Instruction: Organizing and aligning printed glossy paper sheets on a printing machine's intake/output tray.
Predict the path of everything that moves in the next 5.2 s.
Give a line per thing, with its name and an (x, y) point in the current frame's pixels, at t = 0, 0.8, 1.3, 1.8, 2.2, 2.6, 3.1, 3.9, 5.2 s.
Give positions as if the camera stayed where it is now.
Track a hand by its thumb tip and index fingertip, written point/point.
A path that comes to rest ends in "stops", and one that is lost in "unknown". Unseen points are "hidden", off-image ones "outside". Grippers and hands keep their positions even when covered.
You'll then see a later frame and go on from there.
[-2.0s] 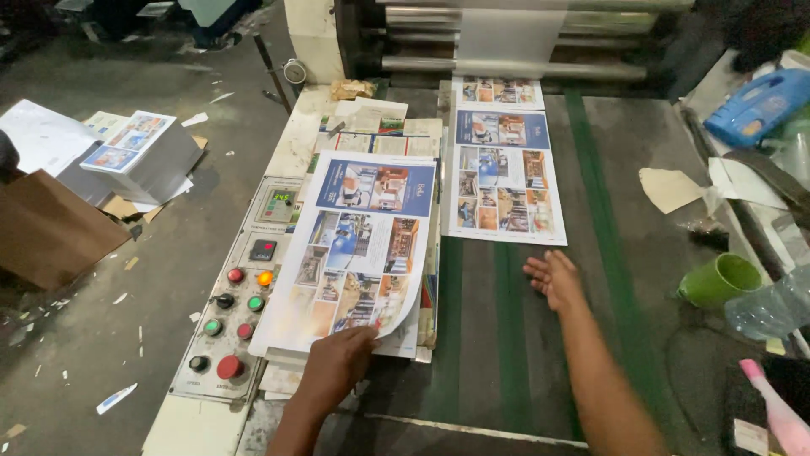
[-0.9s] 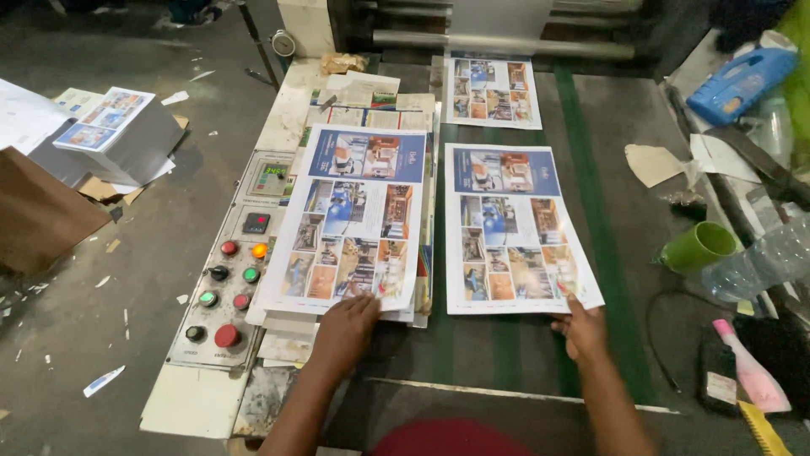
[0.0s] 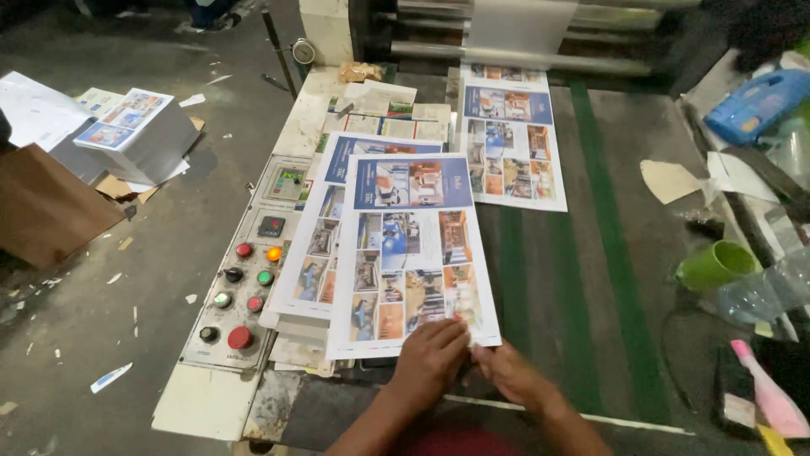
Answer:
printed glossy sheet: (411, 251) (542, 228) (629, 103) (629, 103) (629, 103) (629, 103) (629, 103) hidden hidden
printed glossy sheet: (316, 222) (389, 223) (410, 221) (516, 281) (580, 267) (555, 222) (526, 106) stops
printed glossy sheet: hidden hidden hidden (509, 243) (509, 243) (523, 225) (598, 237) (547, 276) (622, 191)
printed glossy sheet: hidden hidden hidden hidden hidden hidden hidden (379, 225) (581, 347)
left hand: (465, 355)/(466, 336) (405, 323)/(403, 307) (397, 329)/(405, 311) (533, 389)/(536, 368) (448, 347)/(429, 313) (423, 330)/(424, 320) (455, 330)/(460, 315) (398, 332)/(395, 307) (426, 361)/(423, 344)
right hand: (474, 346)/(460, 338) (559, 310)/(553, 305) (554, 298)/(550, 288) (528, 363)/(508, 361) (596, 354)/(587, 343) (566, 298)/(556, 292) (496, 356)/(479, 334) (605, 373)/(605, 365) (579, 416)/(570, 405)

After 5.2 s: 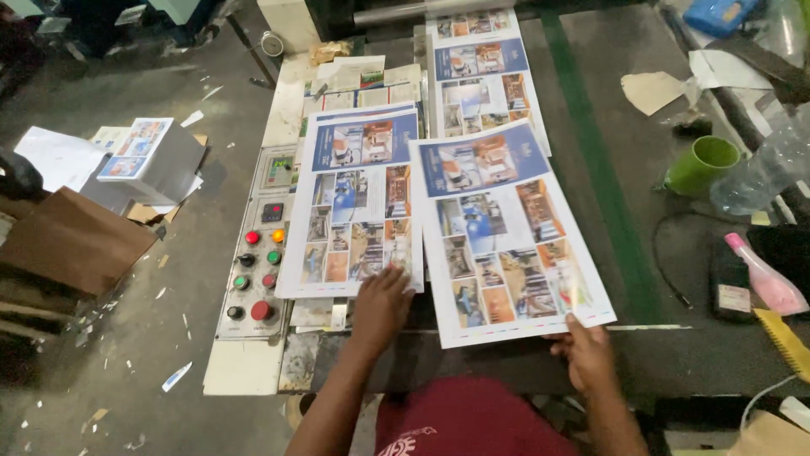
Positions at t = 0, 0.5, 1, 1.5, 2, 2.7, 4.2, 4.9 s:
printed glossy sheet: (506, 234) (486, 205) (440, 38) (440, 38) (440, 38) (440, 38) hidden hidden
printed glossy sheet: (354, 205) (346, 197) (344, 196) (438, 198) (502, 217) (446, 26) stops
printed glossy sheet: hidden hidden hidden (329, 204) (350, 180) (344, 182) (486, 168) (418, 26)
printed glossy sheet: hidden hidden hidden hidden hidden hidden (340, 175) (401, 194)
left hand: (411, 291)/(407, 277) (373, 277)/(375, 277) (352, 265)/(352, 259) (449, 298)/(452, 279) (365, 274)/(367, 255) (372, 275)/(373, 258) (371, 266)/(370, 255) (419, 276)/(421, 267)
right hand: (568, 318)/(561, 310) (549, 290)/(542, 288) (525, 267)/(520, 257) (505, 288)/(495, 283) (582, 314)/(578, 306) (513, 287)/(509, 278) (545, 263)/(544, 257) (538, 307)/(533, 302)

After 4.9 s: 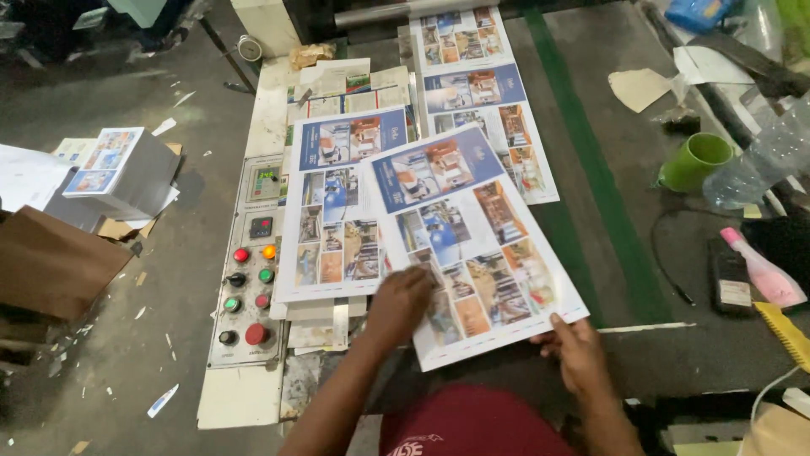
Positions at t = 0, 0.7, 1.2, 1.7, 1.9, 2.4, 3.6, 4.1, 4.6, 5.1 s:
printed glossy sheet: (471, 243) (526, 222) (488, 173) (488, 173) (488, 173) (488, 173) hidden hidden hidden hidden
printed glossy sheet: (335, 203) (348, 190) (346, 208) (419, 241) (449, 241) (524, 248) outside outside hidden hidden
printed glossy sheet: hidden hidden hidden (320, 217) (320, 217) (320, 217) (477, 99) outside stops
printed glossy sheet: hidden hidden hidden hidden hidden hidden (342, 156) (347, 107) (435, 53) (487, 92)
left hand: (429, 293)/(431, 283) (371, 259)/(371, 258) (362, 279)/(357, 275) (501, 335)/(494, 317) (483, 334)/(480, 312) (386, 286)/(383, 267) (379, 272)/(377, 269) (386, 239)/(384, 229) (458, 262)/(456, 246) (380, 277)/(378, 256)
right hand: (550, 319)/(543, 313) (585, 332)/(582, 323) (562, 299)/(572, 286) (508, 318)/(496, 311) (539, 314)/(529, 308) (616, 329)/(610, 322) (553, 200)/(548, 198) (516, 167)/(514, 162) (521, 245)/(516, 241) (556, 213)/(554, 208)

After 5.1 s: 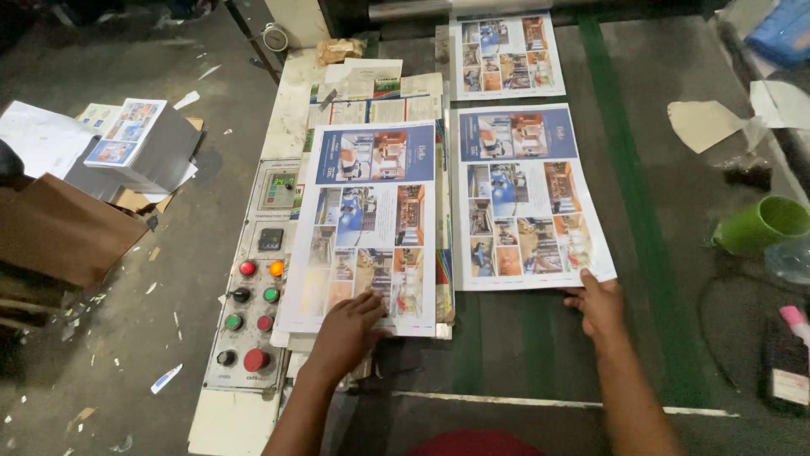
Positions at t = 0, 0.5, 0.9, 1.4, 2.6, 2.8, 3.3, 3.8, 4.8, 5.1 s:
printed glossy sheet: (528, 196) (539, 136) (539, 136) (539, 136) (539, 136) (539, 136) hidden hidden hidden hidden
printed glossy sheet: (364, 228) (364, 228) (372, 243) (496, 270) (511, 102) (506, 74) (491, 11) (491, 11) hidden hidden
printed glossy sheet: hidden hidden hidden (345, 259) (360, 207) (360, 210) (412, 136) (523, 145) (499, 37) (499, 37)
printed glossy sheet: hidden hidden hidden hidden hidden hidden (326, 207) (326, 207) (411, 179) (493, 193)
left hand: (384, 335)/(383, 310) (374, 338)/(379, 317) (350, 302)/(350, 299) (487, 367)/(488, 342) (388, 324)/(384, 305) (379, 327)/(378, 312) (449, 254)/(452, 232) (419, 312)/(408, 272) (445, 286)/(449, 263) (454, 300)/(444, 272)
right hand: (583, 272)/(581, 264) (563, 254)/(569, 242) (542, 327)/(535, 313) (539, 327)/(532, 310) (551, 171)/(549, 160) (539, 133)/(537, 128) (480, 273)/(469, 253) (568, 219)/(565, 212) (481, 287)/(473, 262) (555, 273)/(552, 264)

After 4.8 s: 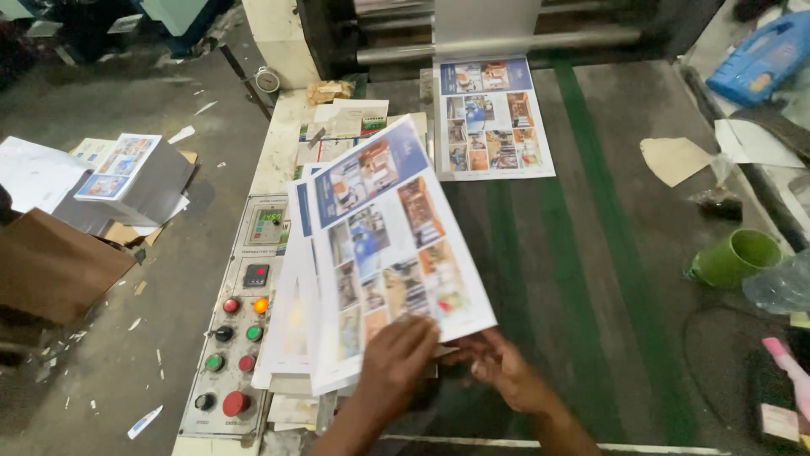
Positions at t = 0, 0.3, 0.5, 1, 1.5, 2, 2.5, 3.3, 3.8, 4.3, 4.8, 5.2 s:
printed glossy sheet: (395, 247) (482, 252) (521, 226) (498, 174) (492, 149) (492, 149) (492, 149) (492, 149) hidden hidden hidden hidden
printed glossy sheet: hidden (353, 271) (353, 271) (344, 267) (336, 293) (438, 294) (514, 217) (485, 139) (485, 139) (485, 139) (485, 139) hidden
printed glossy sheet: hidden hidden hidden hidden hidden (319, 318) (349, 280) (424, 281) (527, 287) (504, 215) (511, 185) (511, 185)
printed glossy sheet: hidden hidden hidden hidden hidden hidden hidden (320, 301) (320, 301) (343, 290) (346, 300) (459, 336)
left hand: (433, 352)/(436, 328) (443, 360)/(432, 329) (401, 381)/(377, 338) (355, 376)/(355, 368) (315, 354)/(316, 361) (472, 396)/(472, 369) (380, 389)/(381, 363) (472, 386)/(474, 360) (402, 396)/(390, 351) (383, 367)/(387, 359) (335, 334)/(338, 329) (500, 418)/(500, 389)
right hand: (471, 347)/(463, 318) (548, 326)/(545, 315) (578, 308)/(577, 296) (531, 239)/(531, 233) (509, 319)/(506, 302) (516, 342)/(507, 331) (570, 286)/(566, 279) (481, 387)/(471, 365) (587, 366)/(582, 357) (550, 275)/(545, 269) (557, 347)/(551, 332) (516, 368)/(504, 359)

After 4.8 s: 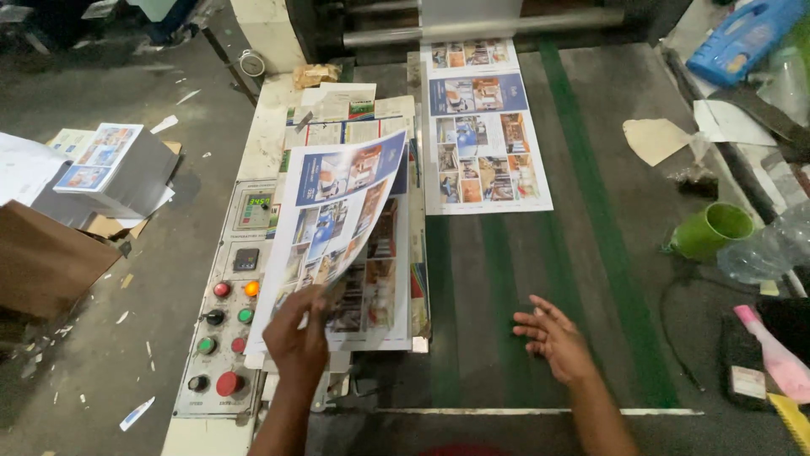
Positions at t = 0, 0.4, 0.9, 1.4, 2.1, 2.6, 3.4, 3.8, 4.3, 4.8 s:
printed glossy sheet: (335, 234) (440, 268) (503, 240) (491, 176) (477, 108) (477, 108) (477, 108) (477, 108) hidden hidden
printed glossy sheet: hidden (331, 256) (331, 256) (342, 245) (498, 267) (503, 235) (491, 160) stops
printed glossy sheet: hidden hidden hidden hidden (342, 251) (342, 242) (393, 255) (504, 275) (503, 249) (496, 205)
printed glossy sheet: hidden hidden hidden hidden hidden hidden (289, 260) (289, 260) (340, 251) (328, 265)
left hand: (328, 298)/(331, 294) (487, 371)/(486, 345) (370, 357)/(365, 331) (356, 336)/(358, 325) (411, 348)/(401, 315) (372, 341)/(374, 324) (462, 356)/(456, 341) (418, 367)/(406, 331) (365, 339)/(365, 335) (336, 323)/(332, 315)
right hand: (541, 311)/(535, 298) (502, 330)/(491, 323) (572, 314)/(571, 308) (542, 248)/(541, 244) (567, 343)/(559, 340) (548, 319)/(544, 311) (482, 355)/(468, 317) (590, 356)/(585, 348) (565, 328)/(563, 320) (546, 337)/(551, 321)

